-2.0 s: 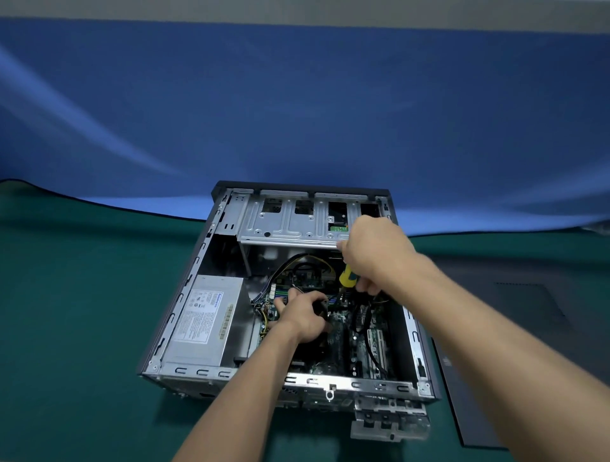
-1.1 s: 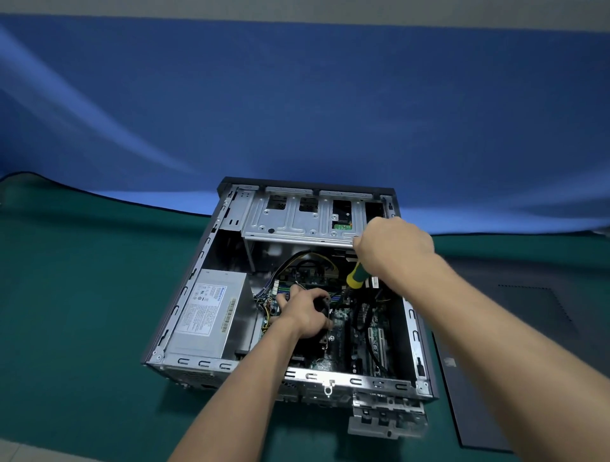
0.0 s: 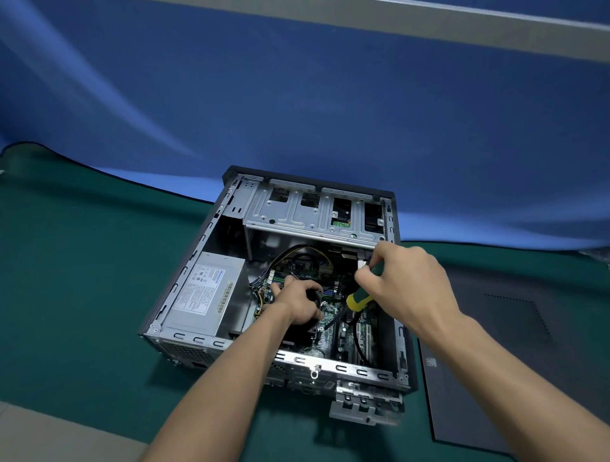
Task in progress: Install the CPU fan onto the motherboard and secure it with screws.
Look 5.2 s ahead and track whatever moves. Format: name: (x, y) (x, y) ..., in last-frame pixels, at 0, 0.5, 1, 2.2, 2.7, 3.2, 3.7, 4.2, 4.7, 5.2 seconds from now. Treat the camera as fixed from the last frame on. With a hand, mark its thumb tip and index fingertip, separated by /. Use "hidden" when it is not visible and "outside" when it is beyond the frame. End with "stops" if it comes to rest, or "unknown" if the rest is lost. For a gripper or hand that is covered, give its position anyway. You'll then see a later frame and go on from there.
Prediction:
yellow and green screwdriver: (356, 301) (349, 303) (350, 303) (349, 302) (344, 305) (347, 308) (344, 308) (351, 308) (342, 304) (350, 303)
right hand: (364, 264)/(374, 270) (355, 267)/(367, 272) (356, 266)/(367, 271) (350, 260)/(370, 275) (347, 284)/(351, 267) (345, 277)/(358, 274) (345, 270)/(359, 266) (358, 274)/(372, 276) (341, 270)/(359, 260) (351, 270)/(375, 274)

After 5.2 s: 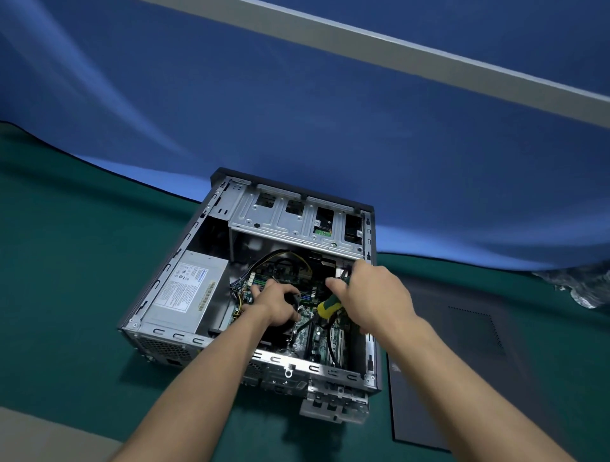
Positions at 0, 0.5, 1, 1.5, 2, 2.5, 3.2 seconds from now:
yellow and green screwdriver: (327, 308) (321, 308) (316, 305) (315, 297) (330, 253) (273, 248) (271, 259)
left hand: (301, 315)/(302, 293) (302, 316)/(300, 291) (302, 315)/(302, 290) (301, 314)/(302, 293) (292, 312)/(299, 289) (292, 314)/(292, 281) (294, 319)/(296, 285)
right hand: (330, 277)/(351, 281) (319, 276)/(334, 279) (316, 288)/(324, 276) (316, 266)/(338, 279) (345, 221)/(361, 237) (286, 218)/(300, 227) (280, 229)/(295, 237)

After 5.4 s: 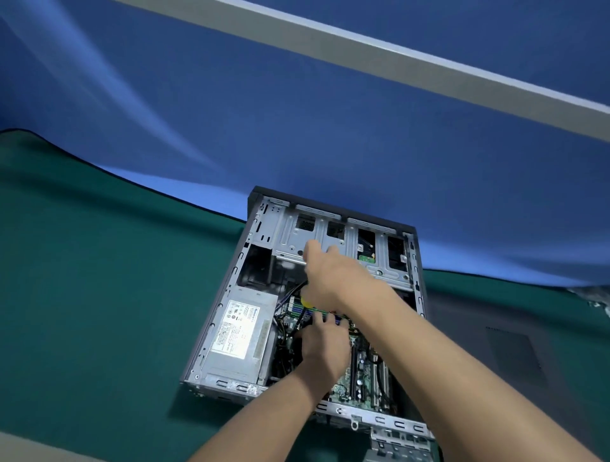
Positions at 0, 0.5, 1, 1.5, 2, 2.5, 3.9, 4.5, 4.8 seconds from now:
right hand: (311, 280)/(311, 263) (309, 277)/(318, 264) (302, 271)/(317, 262) (308, 273)/(316, 255) (313, 268)/(330, 260) (317, 280)/(327, 267) (316, 272)/(328, 265) (310, 278)/(322, 265) (314, 272)/(325, 262)

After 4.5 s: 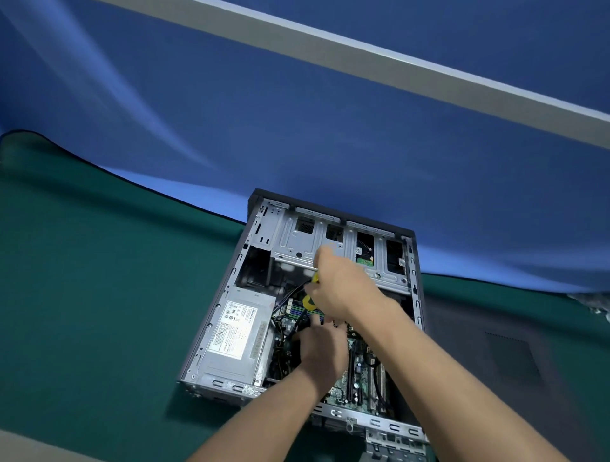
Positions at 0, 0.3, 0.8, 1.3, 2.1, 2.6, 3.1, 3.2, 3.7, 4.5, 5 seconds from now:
yellow and green screwdriver: (310, 302) (311, 303) (342, 291) (367, 320) (325, 333) (315, 334) (304, 331) (303, 332) (306, 334) (315, 335) (308, 336)
left hand: (327, 339)/(327, 330) (331, 337)/(330, 329) (329, 334)/(331, 323) (323, 340)/(327, 320) (317, 330)/(325, 321) (309, 322)/(311, 324) (313, 319)/(308, 320) (312, 318)/(311, 314) (312, 319)/(311, 319) (314, 328)/(312, 322) (313, 321)/(310, 319)
right hand: (307, 280)/(319, 267) (311, 274)/(323, 265) (351, 263)/(365, 265) (387, 290)/(400, 293) (334, 308)/(350, 311) (316, 311)/(340, 309) (301, 310)/(319, 297) (300, 310)/(311, 298) (306, 314)/(319, 297) (316, 314)/(332, 300) (311, 316)/(324, 298)

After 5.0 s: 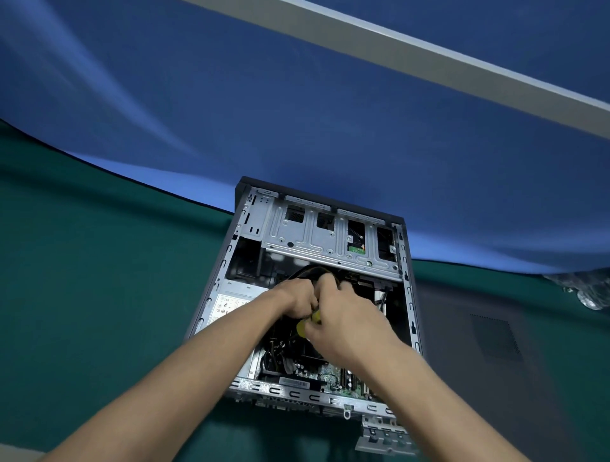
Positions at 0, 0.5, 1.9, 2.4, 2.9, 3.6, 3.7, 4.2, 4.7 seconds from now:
right hand: (307, 307)/(319, 288) (306, 305)/(323, 292) (316, 304)/(329, 293) (310, 301)/(323, 285) (309, 305)/(323, 288) (316, 297)/(335, 301) (308, 308)/(324, 299) (304, 307)/(317, 293) (303, 293)/(321, 286)

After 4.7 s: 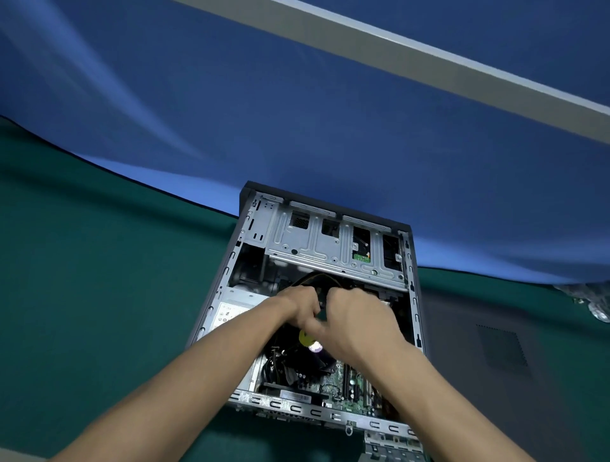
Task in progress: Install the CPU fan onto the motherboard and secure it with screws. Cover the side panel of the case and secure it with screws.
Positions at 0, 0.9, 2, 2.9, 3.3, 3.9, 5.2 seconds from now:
yellow and green screwdriver: (307, 336) (469, 356) (437, 383) (430, 406) (430, 406) (430, 406) hidden
dark gray case side panel: (505, 381) (505, 381) (505, 381) (521, 389) (530, 391) (497, 376) (317, 320)
left hand: (310, 316)/(310, 317) (331, 301)/(334, 308) (425, 362)/(436, 373) (424, 353)/(434, 371) (466, 310)/(469, 339) (498, 291)/(504, 315) (231, 252)/(217, 275)
right hand: (306, 305)/(325, 297) (465, 324)/(475, 357) (410, 386)/(416, 384) (463, 383)/(463, 366) (493, 381)/(482, 371) (559, 353)/(576, 376) (407, 304)/(428, 313)

